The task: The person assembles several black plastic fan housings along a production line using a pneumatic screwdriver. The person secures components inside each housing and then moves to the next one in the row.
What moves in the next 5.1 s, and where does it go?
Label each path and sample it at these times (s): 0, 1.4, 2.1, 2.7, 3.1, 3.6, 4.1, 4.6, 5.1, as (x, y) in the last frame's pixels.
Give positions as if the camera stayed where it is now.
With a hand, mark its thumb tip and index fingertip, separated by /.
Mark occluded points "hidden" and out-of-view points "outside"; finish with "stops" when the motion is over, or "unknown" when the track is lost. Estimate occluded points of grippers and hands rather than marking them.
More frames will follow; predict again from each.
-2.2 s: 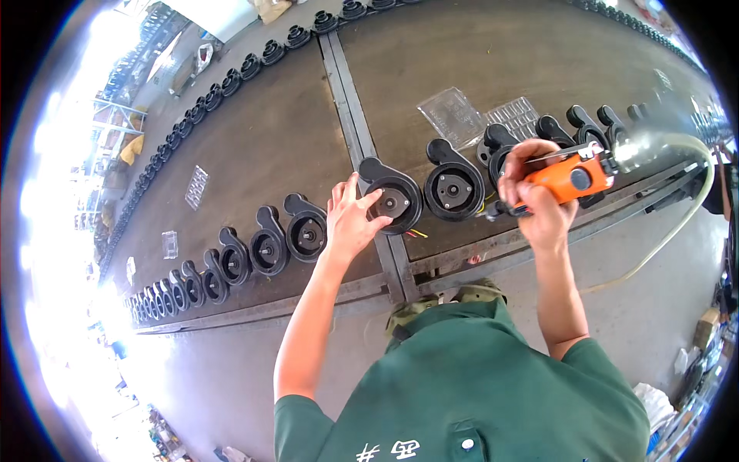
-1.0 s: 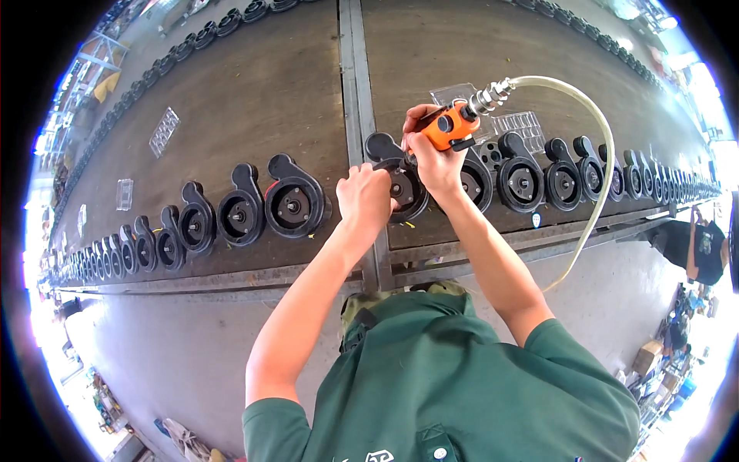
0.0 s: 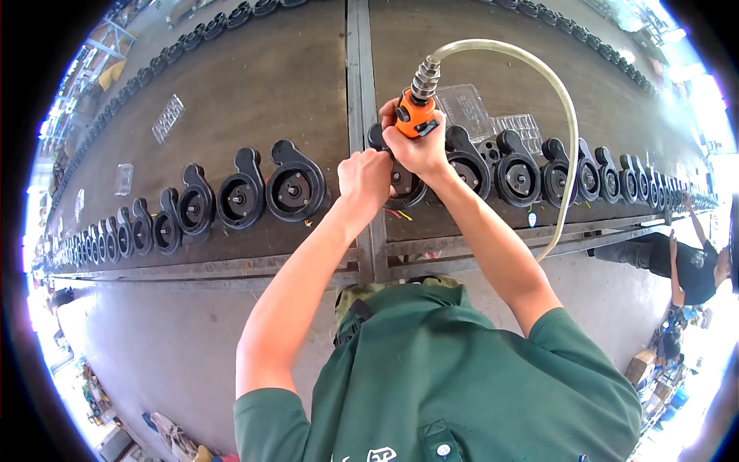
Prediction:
orange pneumatic screwdriver: (413, 114) (447, 152) (450, 149) (446, 123) (450, 128) (449, 125) (434, 122) (452, 145) (453, 161)
left hand: (388, 193)/(379, 176) (390, 187)/(381, 171) (391, 181)/(378, 156) (389, 190)/(374, 179) stops
right hand: (386, 127)/(385, 117) (412, 160)/(412, 145) (412, 158)/(413, 140) (412, 130)/(412, 113) (415, 131)/(415, 113) (412, 130)/(413, 111) (399, 133)/(400, 119) (410, 149)/(411, 127) (415, 166)/(415, 148)

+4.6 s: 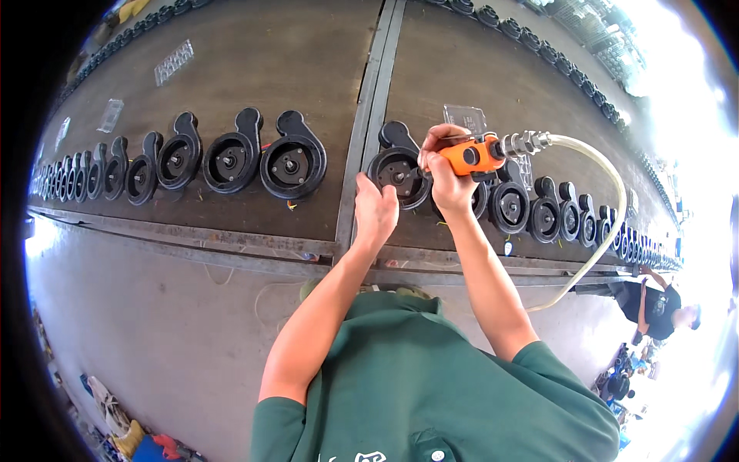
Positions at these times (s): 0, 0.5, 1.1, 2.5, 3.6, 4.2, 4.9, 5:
orange pneumatic screwdriver: (469, 158) (464, 174) (449, 182) (439, 195) (521, 207) (545, 222) (458, 150) (447, 149)
left hand: (385, 188)/(366, 180) (386, 186)/(366, 177) (383, 187)/(362, 177) (359, 207)/(353, 194) (379, 195)/(368, 195) (367, 196)/(368, 185) (377, 198)/(378, 206) (378, 207)/(378, 216)
right hand: (427, 152)/(433, 131) (425, 170)/(430, 153) (414, 179)/(417, 163) (417, 181)/(424, 166) (496, 188)/(511, 171) (524, 207)/(535, 191) (428, 154)/(431, 138) (419, 155)/(421, 138)

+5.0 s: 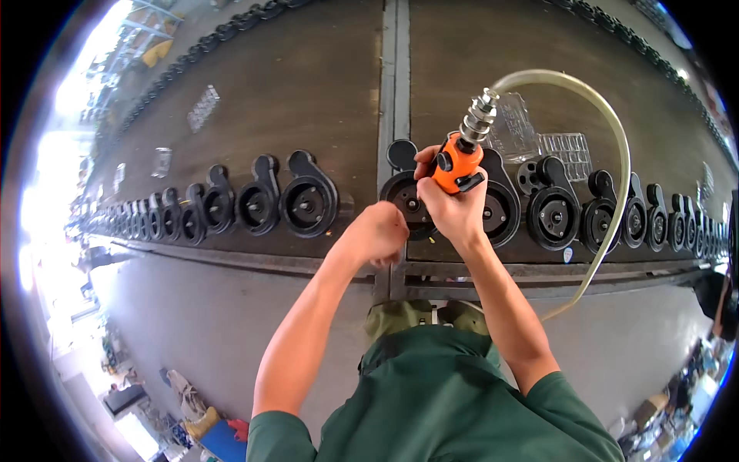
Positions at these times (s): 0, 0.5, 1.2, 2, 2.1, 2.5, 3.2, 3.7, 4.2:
orange pneumatic screwdriver: (455, 165) (488, 160) (453, 151) (459, 147) (456, 152) (469, 165) (478, 166) (487, 178) (478, 214)
left hand: (399, 233)/(401, 241) (402, 254)/(394, 237) (412, 266)/(405, 241) (407, 262)/(401, 235) (405, 262)/(399, 235) (411, 264)/(400, 242) (404, 255)/(399, 236) (390, 254)/(391, 223) (390, 248)/(380, 224)
right hand: (423, 179)/(420, 160) (458, 172)/(460, 147) (427, 178)/(430, 154) (425, 167)/(445, 157) (421, 171)/(442, 163) (434, 178)/(454, 171) (444, 172)/(462, 167) (450, 180)/(466, 170) (434, 204)/(449, 181)

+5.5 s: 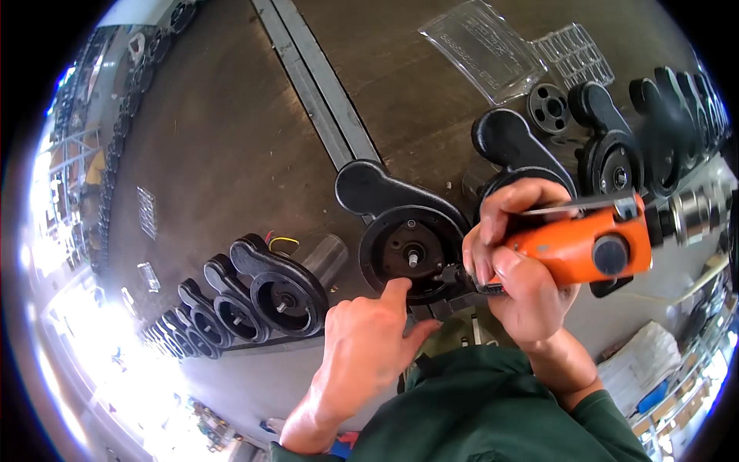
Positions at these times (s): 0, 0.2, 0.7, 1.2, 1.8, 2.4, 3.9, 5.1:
orange pneumatic screwdriver: (574, 248) (529, 218) (541, 211) (489, 240) (537, 306) (552, 306) outside (637, 326)
left hand: (428, 326)/(404, 291) (424, 323)/(397, 302) (426, 334)/(407, 297) (423, 335)/(407, 296) (429, 332)/(400, 291) (409, 284)/(397, 268) (401, 378)/(394, 386) (442, 340)/(432, 357)
right hand: (497, 259)/(504, 193) (451, 249)/(441, 193) (491, 242)/(501, 179) (430, 272)/(455, 220) (471, 319)/(496, 279) (480, 307)/(504, 259) outside (555, 321)/(565, 291)

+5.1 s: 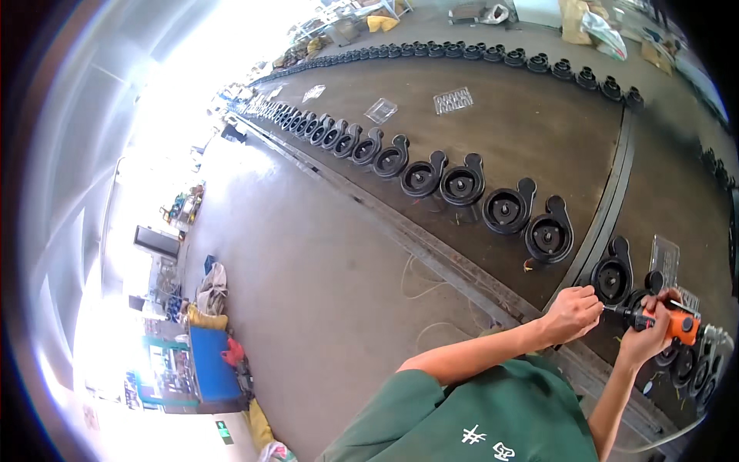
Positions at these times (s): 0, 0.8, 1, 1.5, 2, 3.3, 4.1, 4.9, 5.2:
orange pneumatic screwdriver: (676, 325) (642, 283) (643, 283) (640, 276) (648, 264) (625, 257) (685, 334) (696, 345) (686, 323)
left hand: (596, 314)/(592, 314) (586, 289)/(593, 278) (584, 288)/(594, 274) (587, 284)/(586, 259) (602, 289)/(594, 277) (599, 288)/(592, 271) (592, 291)/(581, 276) (624, 320)/(641, 294) (623, 321)/(637, 298)
right hand: (658, 304)/(665, 292) (623, 266)/(631, 256) (625, 267)/(637, 256) (619, 262)/(628, 253) (624, 256)/(630, 241) (605, 253)/(609, 246) (668, 315)/(679, 296) (685, 330)/(694, 317) (671, 308)/(681, 297)

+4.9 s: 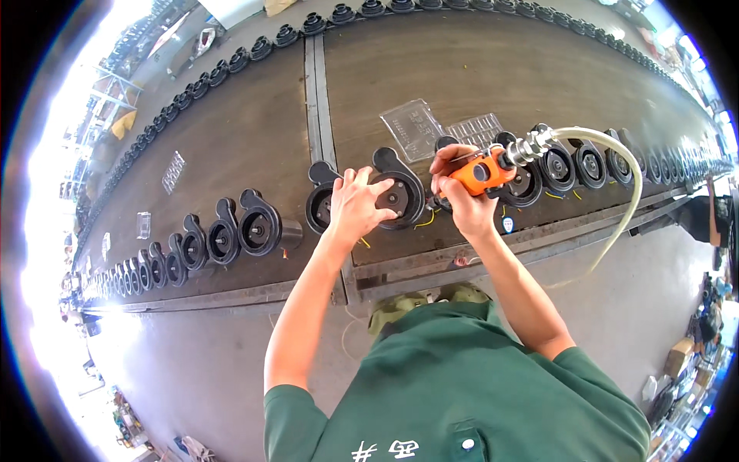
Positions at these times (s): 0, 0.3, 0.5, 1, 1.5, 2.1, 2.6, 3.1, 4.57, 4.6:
orange pneumatic screwdriver: (480, 173) (445, 166) (441, 174) (442, 147) (440, 146) (443, 142) (436, 145) (420, 152) (422, 190) (424, 190)
left hand: (392, 218)/(390, 183) (394, 218)/(391, 188) (391, 214)/(389, 197) stops
right hand: (442, 177)/(443, 155) (410, 172)/(411, 153) (406, 179)/(406, 162) (408, 153)/(409, 137) (408, 152)/(408, 135) (412, 150)/(411, 134) (404, 155)/(404, 138) (390, 162)/(390, 149) (397, 199)/(393, 184) (397, 199)/(393, 184)

